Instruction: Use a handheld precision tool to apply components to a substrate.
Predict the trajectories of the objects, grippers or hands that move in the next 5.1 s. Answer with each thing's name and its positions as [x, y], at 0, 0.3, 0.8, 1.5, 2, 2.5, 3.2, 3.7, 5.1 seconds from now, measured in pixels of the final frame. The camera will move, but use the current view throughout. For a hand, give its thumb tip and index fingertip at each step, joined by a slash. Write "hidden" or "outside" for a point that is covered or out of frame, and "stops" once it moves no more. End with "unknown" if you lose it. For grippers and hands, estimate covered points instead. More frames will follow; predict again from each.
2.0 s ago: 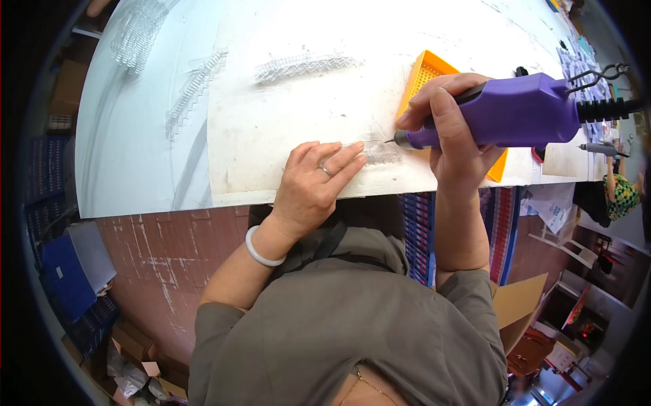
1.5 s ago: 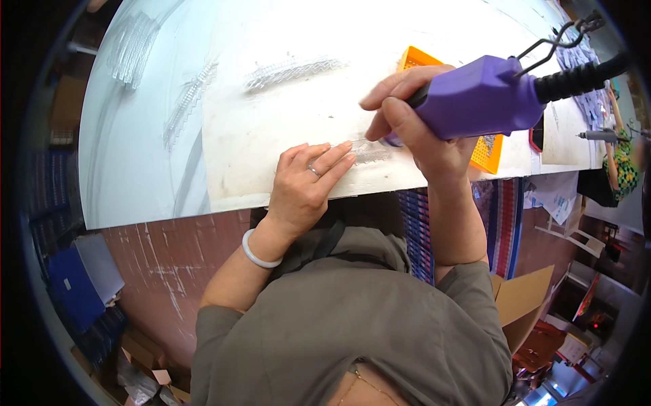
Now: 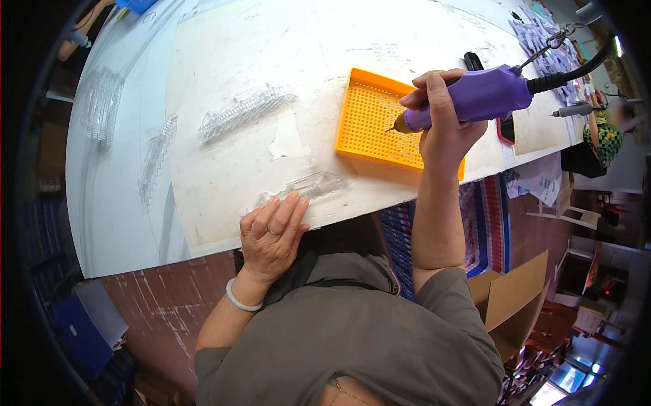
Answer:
purple electric screwdriver: [476, 98] [475, 99] [411, 160] [362, 158] [355, 167] [325, 162] [432, 134] [484, 101] [434, 147]
right hand: [432, 78]/[433, 76] [434, 78]/[436, 75] [352, 146]/[360, 138] [306, 151]/[312, 148] [286, 171]/[288, 153] [259, 171]/[256, 160] [378, 111]/[386, 91] [444, 76]/[447, 75] [401, 112]/[409, 99]

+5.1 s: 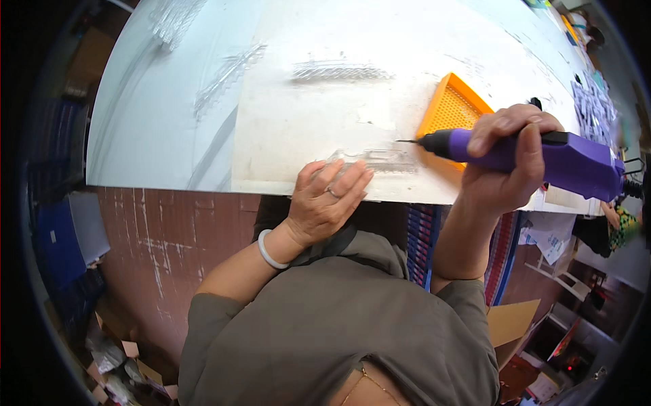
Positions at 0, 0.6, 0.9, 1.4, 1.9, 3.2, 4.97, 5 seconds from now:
purple electric screwdriver: [539, 158] [442, 133] [437, 133] [421, 128] [425, 102] [524, 201] [544, 133] [544, 132]
clear plastic strip: [226, 78] [226, 78] [226, 78] [226, 78] [226, 78] [235, 83] [350, 149] [350, 150]
left hand: [356, 191]/[368, 174] [358, 193]/[367, 174] [356, 193]/[366, 174] [356, 193]/[366, 175] [356, 191]/[365, 173] [219, 112]/[216, 92] [330, 167]/[357, 151] [330, 166]/[357, 150]
right hand: [526, 125]/[533, 120] [376, 119]/[384, 103] [367, 121]/[373, 107] [336, 119]/[340, 118] [344, 99]/[347, 90] [497, 176]/[507, 174] [522, 105]/[523, 104] [522, 104]/[524, 103]

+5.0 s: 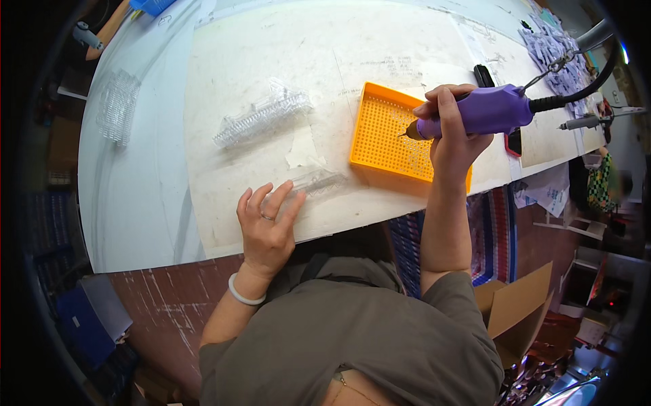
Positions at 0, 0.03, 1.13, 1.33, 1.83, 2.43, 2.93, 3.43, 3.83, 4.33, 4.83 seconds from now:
purple electric screwdriver: [478, 113] [477, 111] [500, 137] [478, 155] [413, 149] [389, 146] [381, 136] [497, 116] [480, 99] stops
clear plastic strip: [300, 189] [300, 189] [296, 196] [295, 197] [289, 198] [289, 198] [295, 197] [301, 192] stops
left hand: [281, 215]/[298, 194] [281, 214]/[297, 194] [298, 218]/[304, 198] [300, 217]/[308, 197] [296, 215]/[305, 197] [301, 214]/[307, 197] [301, 214]/[307, 196] [299, 216]/[305, 200] stops
right hand: [442, 92]/[444, 89] [442, 91]/[444, 88] [469, 107]/[469, 105] [435, 131]/[438, 127] [356, 141]/[356, 145] [326, 146]/[332, 137] [314, 145]/[314, 140] [454, 89]/[456, 90] [444, 81]/[447, 81] [444, 83]/[443, 82] [441, 84]/[442, 85]

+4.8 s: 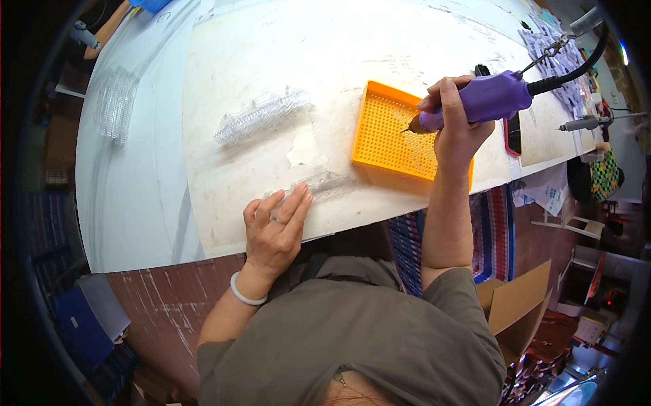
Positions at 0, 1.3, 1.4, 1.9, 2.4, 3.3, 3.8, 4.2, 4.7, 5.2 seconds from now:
purple electric screwdriver: [480, 101] [366, 150] [366, 149] [354, 167] [344, 168] [431, 142] [493, 121] [489, 115] [488, 111] [497, 141]
left hand: [296, 214]/[306, 198] [298, 215]/[311, 196] [298, 215]/[311, 196] [299, 217]/[309, 195] [301, 217]/[308, 196] [297, 217]/[309, 198] [285, 225]/[300, 210] stops
right hand: [445, 84]/[446, 84] [320, 142]/[326, 130] [320, 141]/[326, 131] [299, 159]/[302, 162] [287, 161]/[292, 163] [370, 120]/[373, 117] [462, 96]/[462, 96] [459, 94]/[459, 92] [455, 93]/[457, 92] [477, 113]/[471, 103]

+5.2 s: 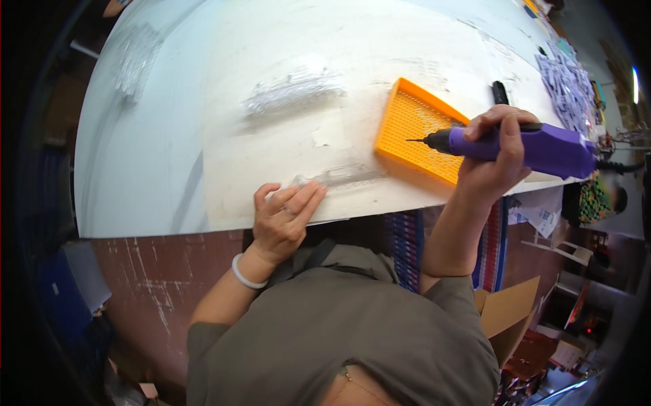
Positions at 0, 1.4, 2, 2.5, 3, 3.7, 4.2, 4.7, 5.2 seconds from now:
purple electric screwdriver: [524, 147] [373, 156] [353, 156] [341, 153] [327, 156] [329, 114] [471, 210] [477, 224] [470, 218]
clear plastic strip: [325, 181] [317, 188] [316, 187] [318, 186] [317, 186] [315, 186] [316, 185] [317, 202] [319, 198]
left hand: [297, 206]/[318, 190] [319, 213]/[319, 194] [311, 210]/[314, 193] [311, 210]/[315, 193] [312, 208]/[314, 191] [313, 208]/[318, 192] [305, 192]/[294, 171] [307, 203]/[302, 184] [305, 202]/[302, 189]
right hand: [511, 121]/[506, 112] [307, 147]/[310, 150] [289, 155]/[288, 147] [278, 155]/[277, 153] [262, 158]/[263, 154] [272, 133]/[271, 132] [440, 196]/[452, 171] [451, 214]/[464, 193] [433, 208]/[446, 190]

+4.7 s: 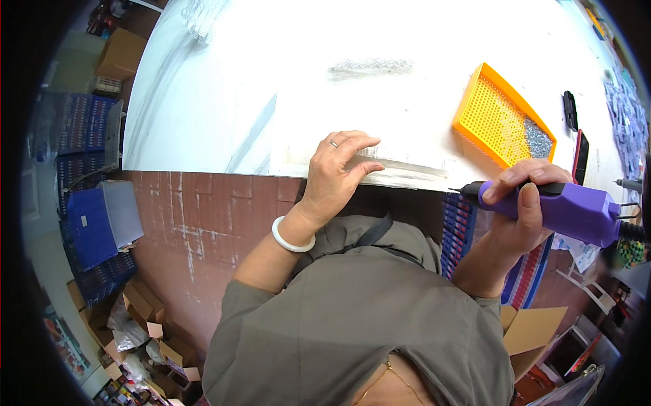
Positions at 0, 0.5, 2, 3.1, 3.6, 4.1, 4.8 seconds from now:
purple electric screwdriver: [549, 206] [542, 201] [525, 188] [545, 190] [531, 166] [527, 171] [522, 169]
right hand: [528, 191]/[541, 173] [510, 183]/[523, 169] [481, 171]/[495, 158] [513, 168]/[531, 161] [497, 149]/[509, 142] [494, 152]/[507, 143] [489, 149]/[496, 144]

